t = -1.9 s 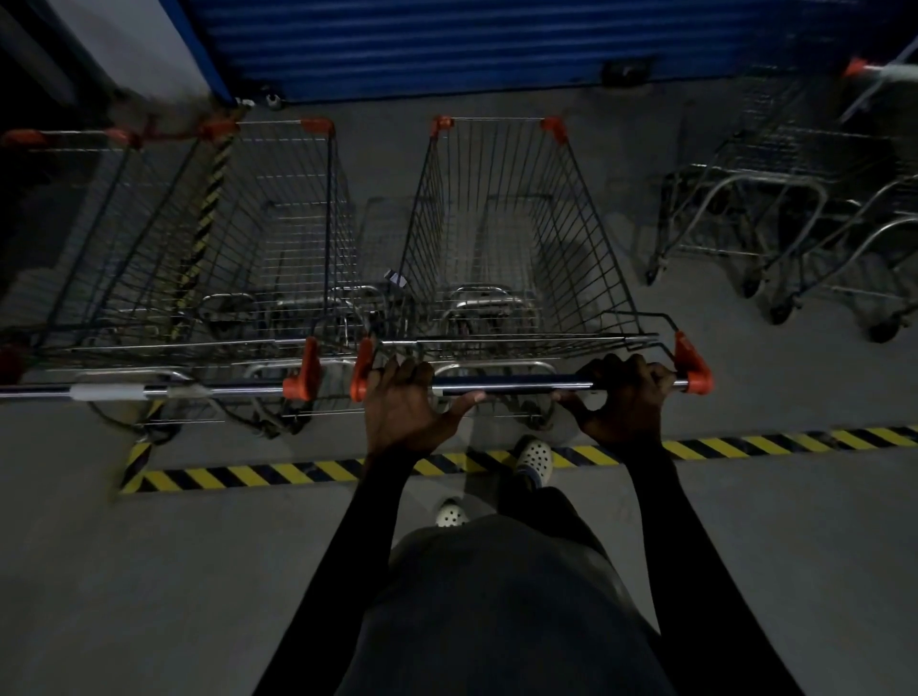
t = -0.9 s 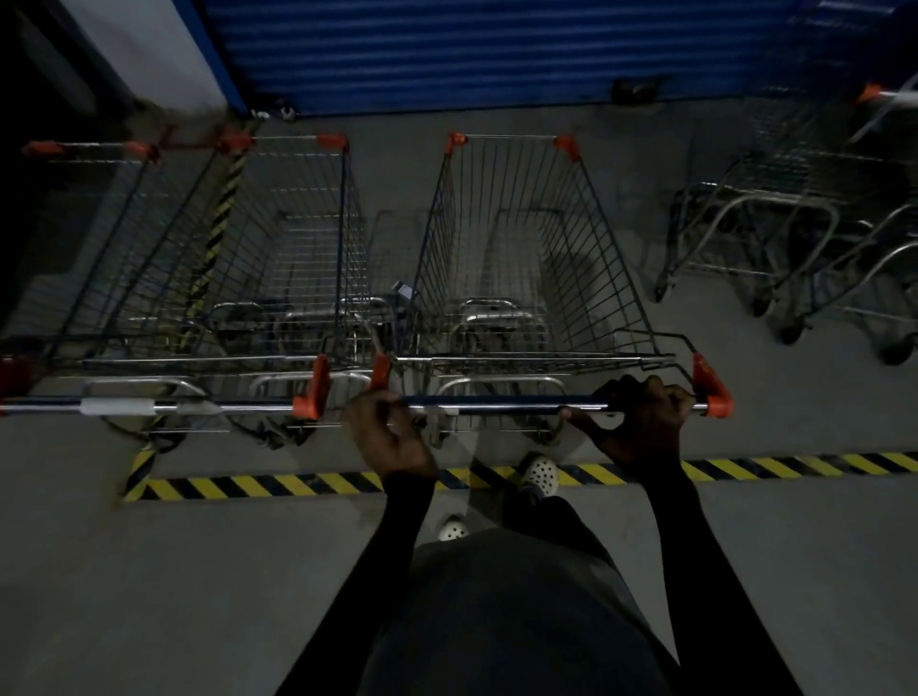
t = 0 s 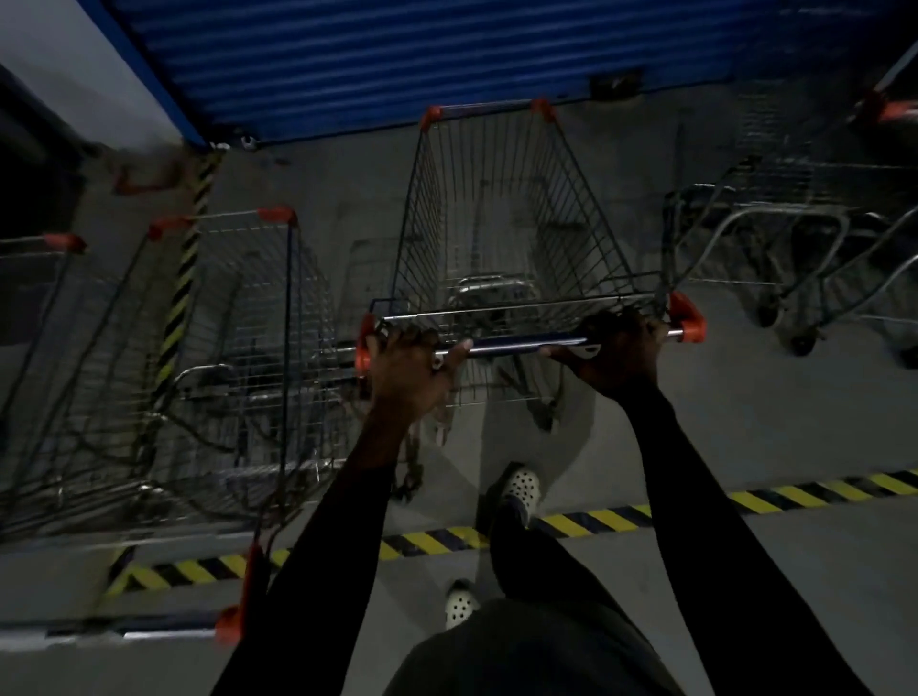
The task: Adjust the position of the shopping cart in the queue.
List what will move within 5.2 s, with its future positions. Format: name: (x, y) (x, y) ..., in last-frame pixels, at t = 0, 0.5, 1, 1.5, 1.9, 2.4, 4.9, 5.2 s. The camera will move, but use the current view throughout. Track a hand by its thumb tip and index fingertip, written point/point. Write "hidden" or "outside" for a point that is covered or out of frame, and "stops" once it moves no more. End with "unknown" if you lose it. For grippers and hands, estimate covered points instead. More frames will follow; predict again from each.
wire shopping cart with orange corners: (505, 237) (503, 124) (492, 129) (499, 245) (494, 344) (482, 413) (485, 446) (485, 443)
left hand: (463, 343)/(433, 351) (466, 208)/(439, 223) (446, 211)/(415, 230) (449, 349)/(421, 354) (446, 472)/(413, 457) (431, 547)/(398, 529) (276, 595)/(304, 539) (263, 599)/(293, 547)
right hand: (549, 346)/(589, 340) (534, 199)/(568, 206) (518, 221)/(550, 218) (537, 351)/(573, 348) (548, 464)/(589, 451) (546, 549)/(586, 520) (557, 586)/(601, 567) (557, 579)/(599, 566)

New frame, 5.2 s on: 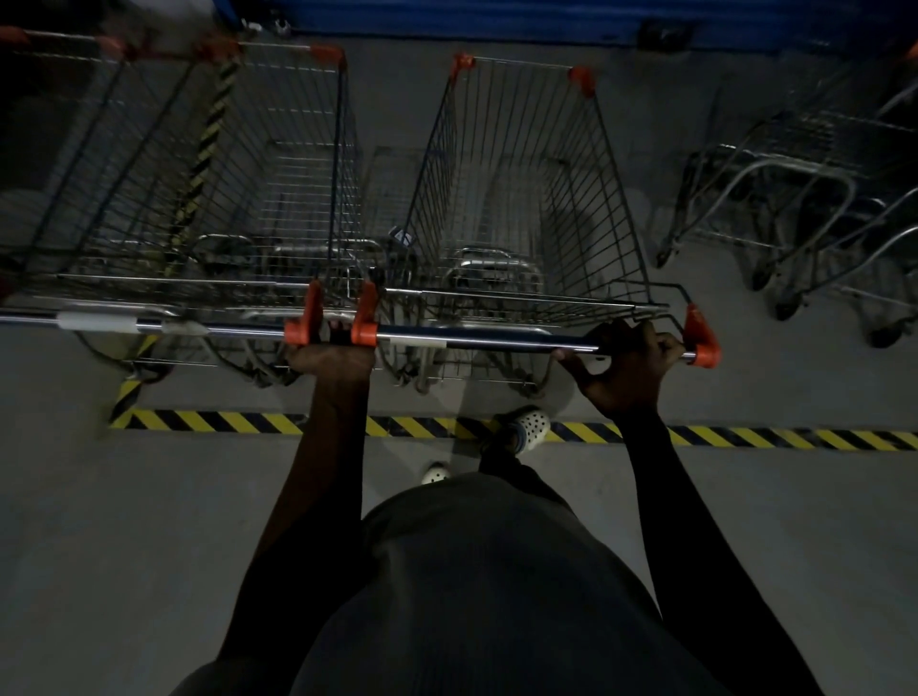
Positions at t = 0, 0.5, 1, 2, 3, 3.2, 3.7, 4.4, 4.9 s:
wire shopping cart with orange corners: (522, 218) (525, 214) (528, 211) (529, 209) (529, 210) (531, 209) stops
left hand: (319, 316)/(338, 303) (306, 312)/(339, 285) (298, 324)/(335, 295) (329, 300)/(349, 276) (324, 310)/(342, 287) (326, 320)/(343, 291) (351, 286)/(368, 284) (303, 304)/(334, 283) (337, 300)/(357, 276)
right hand: (560, 343)/(593, 346) (563, 341)/(598, 344) (567, 335)/(600, 338) (567, 335)/(601, 338) (570, 333)/(603, 338) (572, 334)/(603, 338) (571, 328)/(604, 334) (571, 326)/(602, 331) (577, 335)/(609, 340)

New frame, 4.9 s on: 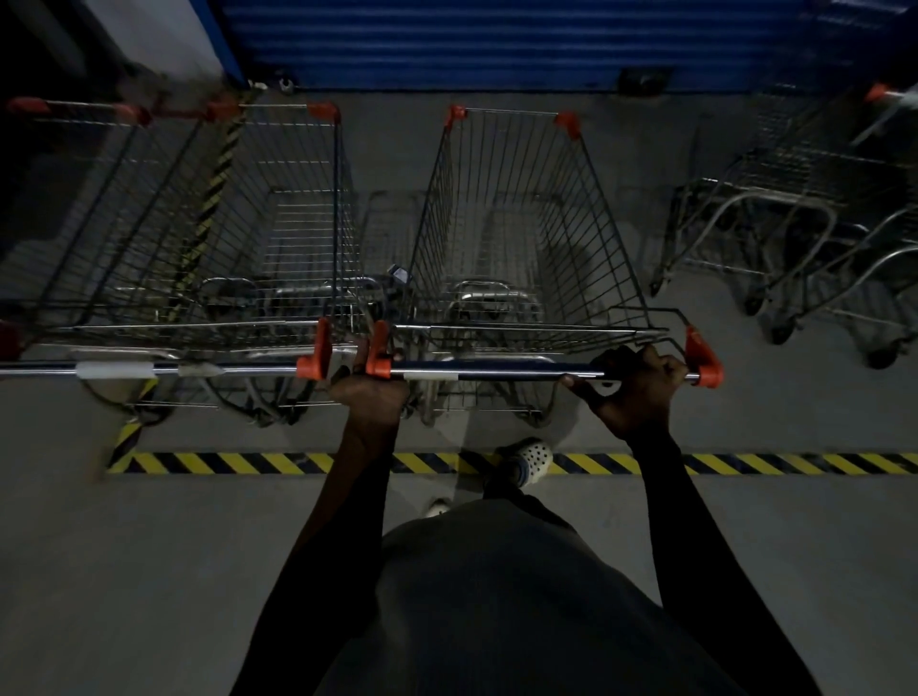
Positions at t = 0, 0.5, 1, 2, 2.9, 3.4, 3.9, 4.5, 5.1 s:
wire shopping cart with orange corners: (522, 248) (526, 248) (531, 237) (554, 149) (527, 69) (483, 140) (497, 193) (508, 206) (507, 226)
left hand: (334, 343)/(353, 320) (337, 346)/(371, 340) (363, 334)/(385, 323) (502, 235)/(487, 240) (469, 138)/(449, 159) (430, 224)/(413, 240) (443, 277)/(427, 284) (456, 298)/(439, 299) (456, 329)/(438, 324)
right hand: (568, 370)/(601, 374) (572, 365)/(603, 372) (578, 358)/(610, 358) (587, 251)/(617, 253) (539, 156)/(569, 172) (509, 239)/(545, 243) (528, 288)/(565, 295) (545, 312)/(583, 310) (549, 337)/(587, 338)

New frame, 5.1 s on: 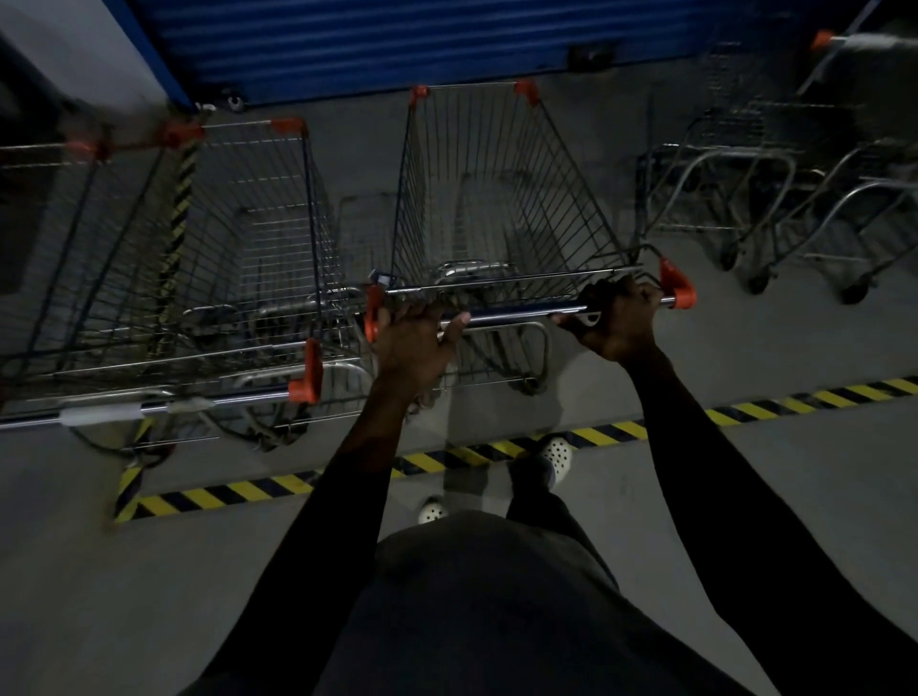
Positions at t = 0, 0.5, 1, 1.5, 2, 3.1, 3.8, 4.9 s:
wire shopping cart with orange corners: (498, 211) (498, 214) (498, 210) (489, 177) (459, 141) (522, 93) (480, 171) (503, 205)
left hand: (463, 319)/(442, 318) (466, 324)/(442, 319) (464, 320)/(443, 318) (448, 274)/(427, 277) (417, 233)/(397, 250) (486, 176)/(459, 198) (443, 262)/(418, 277) (464, 307)/(437, 309)
right hand: (554, 314)/(588, 310) (557, 318)/(590, 312) (556, 313)/(589, 309) (534, 277)/(568, 274) (499, 238)/(532, 233) (553, 187)/(585, 190) (520, 270)/(559, 268) (551, 310)/(585, 305)

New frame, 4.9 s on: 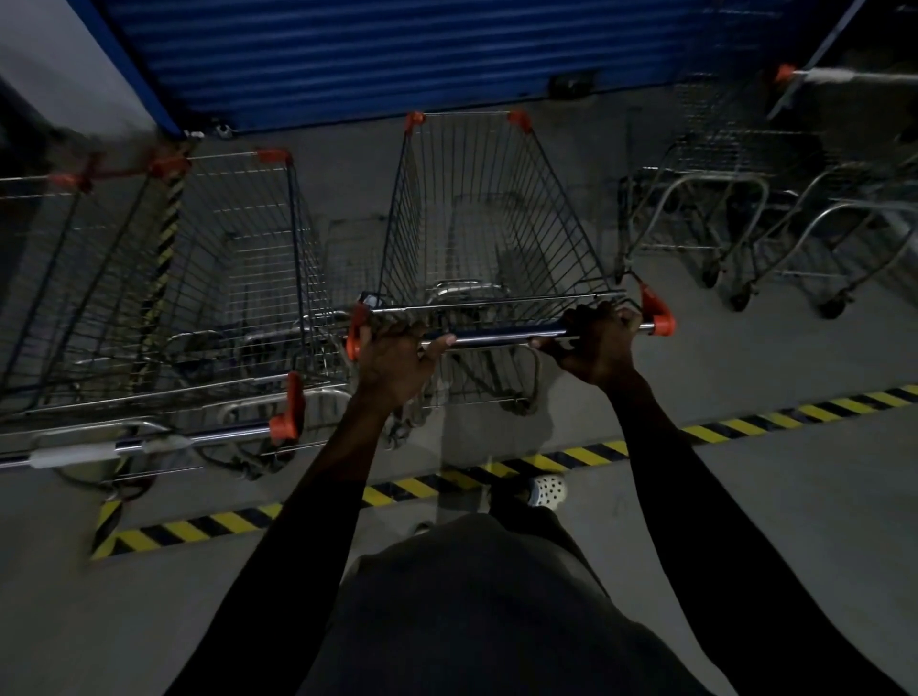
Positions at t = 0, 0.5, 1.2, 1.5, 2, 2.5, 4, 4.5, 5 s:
wire shopping cart with orange corners: (485, 237) (484, 248) (477, 252) (475, 254) (469, 263) (468, 270) (458, 278) (453, 275) (442, 278)
left hand: (448, 338)/(421, 339) (455, 360)/(428, 365) (457, 361)/(429, 358) (457, 366)/(426, 367) (447, 376)/(417, 379) (444, 385)/(416, 379) (434, 398)/(407, 394) (427, 397)/(396, 396) (416, 401)/(384, 401)
right hand: (534, 339)/(569, 332) (541, 351)/(575, 346) (546, 354)/(579, 348) (544, 358)/(578, 349) (539, 368)/(571, 361) (536, 376)/(571, 369) (528, 389)/(562, 381) (521, 388)/(555, 381) (511, 390)/(544, 382)

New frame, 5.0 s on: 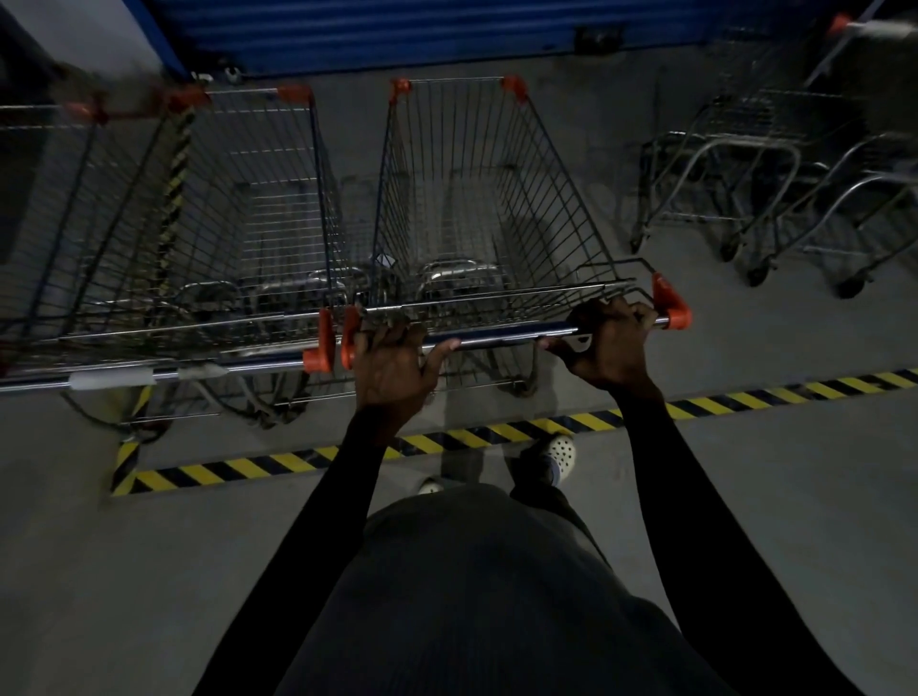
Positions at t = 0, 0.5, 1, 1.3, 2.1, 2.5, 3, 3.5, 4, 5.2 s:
wire shopping cart with orange corners: (479, 220) (474, 220) (473, 220) (472, 220) (469, 218) (467, 218) stops

